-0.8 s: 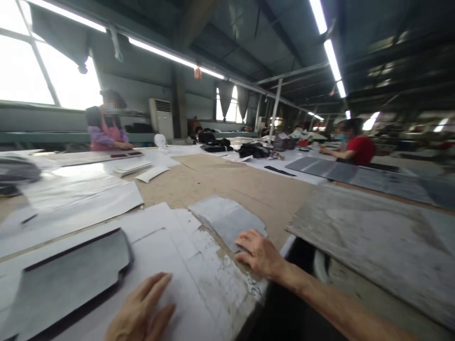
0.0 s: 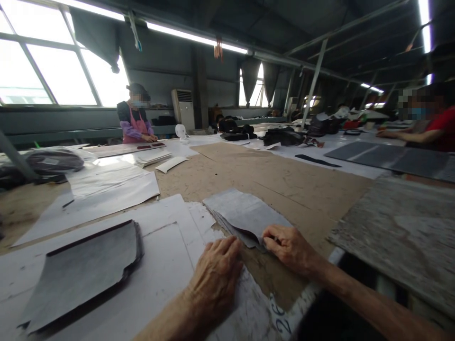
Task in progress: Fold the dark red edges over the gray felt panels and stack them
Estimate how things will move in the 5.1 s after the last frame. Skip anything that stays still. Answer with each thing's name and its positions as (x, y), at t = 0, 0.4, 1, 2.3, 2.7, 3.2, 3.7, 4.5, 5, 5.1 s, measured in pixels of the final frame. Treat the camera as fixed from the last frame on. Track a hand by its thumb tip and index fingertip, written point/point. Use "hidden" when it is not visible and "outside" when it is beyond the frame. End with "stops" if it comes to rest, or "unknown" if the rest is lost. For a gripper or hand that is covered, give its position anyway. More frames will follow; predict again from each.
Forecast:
gray felt panel with dark red edge: (252, 218) (252, 215) (255, 221) (267, 241) outside outside outside outside outside outside
left hand: (238, 261)/(245, 246) (239, 243)/(241, 245) (241, 245)/(245, 239) (209, 241)/(221, 251) outside outside/(121, 327) outside/(116, 325) outside outside outside
right hand: (266, 238)/(265, 246) (267, 237)/(267, 243) (257, 258)/(258, 248) (252, 245)/(246, 252) outside outside outside (138, 335)/(132, 329) (136, 339)/outside (136, 338)/outside

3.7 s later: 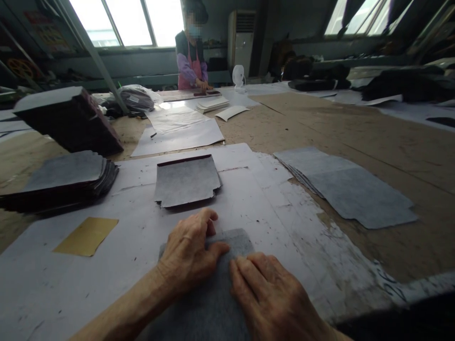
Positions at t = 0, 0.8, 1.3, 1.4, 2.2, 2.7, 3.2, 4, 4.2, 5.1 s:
gray felt panel with dark red edge: (206, 298) (217, 296) (216, 297) (216, 297) (222, 291) (223, 290) (223, 292) (198, 300) (197, 300) (178, 295)
left hand: (221, 242)/(217, 226) (207, 237)/(218, 237) (200, 248)/(220, 243) (201, 249)/(220, 244) (203, 250)/(220, 248) (204, 249)/(220, 247) (202, 251)/(220, 250) (170, 255)/(194, 251) (173, 254)/(193, 253) (150, 258)/(171, 254)
right hand: (247, 290)/(228, 272) (235, 239)/(231, 233) (244, 241)/(233, 241) (245, 241)/(232, 241) (253, 236)/(241, 234) (258, 242)/(241, 235) (261, 237)/(252, 229) (230, 246)/(211, 239) (226, 248)/(209, 240) (191, 255)/(180, 250)

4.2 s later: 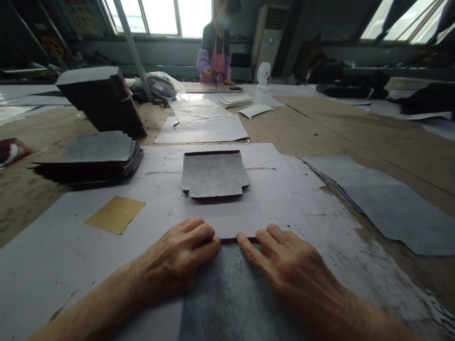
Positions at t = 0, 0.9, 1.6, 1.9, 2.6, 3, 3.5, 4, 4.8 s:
gray felt panel with dark red edge: (231, 298) (212, 289) (220, 280) (220, 282) (230, 312) (235, 332) (248, 307) (251, 243) (219, 171)
left hand: (205, 247)/(224, 248) (181, 246)/(202, 247) (178, 292)/(197, 285) (181, 292)/(195, 285) (175, 310)/(197, 295) (183, 267)/(195, 240) (201, 277)/(209, 281) unknown
right hand: (260, 249)/(240, 238) (226, 250)/(210, 243) (215, 245)/(194, 243) (214, 251)/(195, 256) (218, 239)/(203, 235) (231, 244)/(230, 249) (277, 260)/(278, 273) (301, 208)/(312, 219) (233, 146)/(236, 149)

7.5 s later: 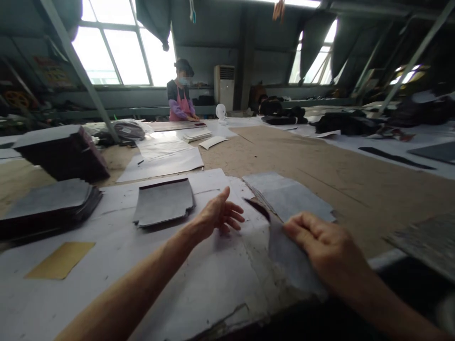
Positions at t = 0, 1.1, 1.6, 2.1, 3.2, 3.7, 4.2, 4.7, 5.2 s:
gray felt panel with dark red edge: (288, 246) (175, 296) (169, 302) (169, 299) (165, 291) (167, 292) (174, 298) (182, 296) (190, 286)
left hand: (228, 188)/(242, 214) (164, 263)/(172, 256) (164, 264)/(173, 257) (167, 261)/(178, 253) (161, 262)/(177, 262) (159, 261)/(179, 257) (155, 258)/(175, 253) (191, 257)/(203, 254) (185, 266)/(215, 249)
right hand: (288, 223)/(292, 237) (220, 237)/(222, 238) (268, 268)/(275, 272) (288, 269)/(270, 266) (199, 254)/(192, 253) (198, 258)/(194, 259) (197, 262)/(197, 262) (211, 255)/(202, 251) (239, 269)/(219, 258)

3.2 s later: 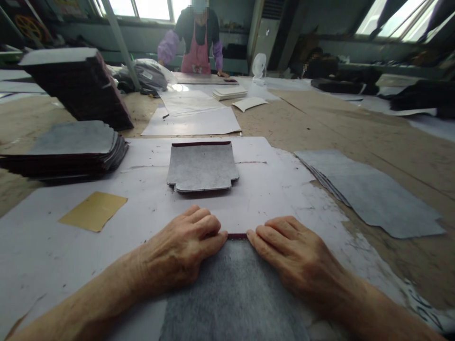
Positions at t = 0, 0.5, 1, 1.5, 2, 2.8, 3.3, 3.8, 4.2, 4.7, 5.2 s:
gray felt panel with dark red edge: (235, 294) (235, 295) (237, 299) (249, 303) (252, 291) (253, 298) (237, 297) (216, 295) (208, 289) (204, 277) (205, 276)
left hand: (210, 241)/(228, 245) (208, 240)/(231, 240) (203, 235)/(227, 234) (248, 243)/(261, 242) (240, 251)/(281, 242) (251, 256)/(279, 249) (202, 234)/(232, 235) (199, 237)/(226, 237) (186, 237)/(211, 234) (186, 238)/(208, 235) (174, 233)/(198, 232)
right hand: (265, 245)/(249, 238) (263, 250)/(250, 245) (258, 251)/(252, 249) (286, 252)/(267, 241) (322, 276)/(286, 253) (309, 267)/(284, 250) (300, 266)/(270, 249) (252, 246)/(233, 247) (245, 247)/(223, 234) (224, 243)/(207, 243) (222, 243)/(198, 228)

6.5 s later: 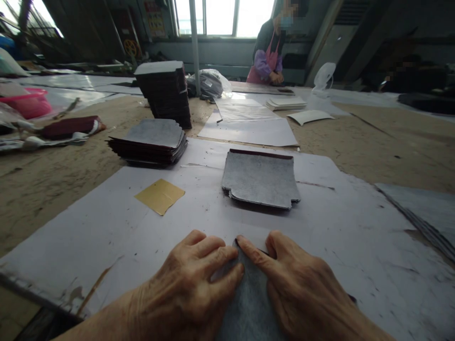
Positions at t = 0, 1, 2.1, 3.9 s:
gray felt panel with dark red edge: (255, 303) (274, 331) (271, 298) (263, 182)
left hand: (228, 290)/(246, 274) (228, 294)/(248, 280) (234, 261)/(226, 264) unknown
right hand: (276, 271)/(240, 241) (287, 254)/(279, 251) (369, 317)/(377, 340) outside

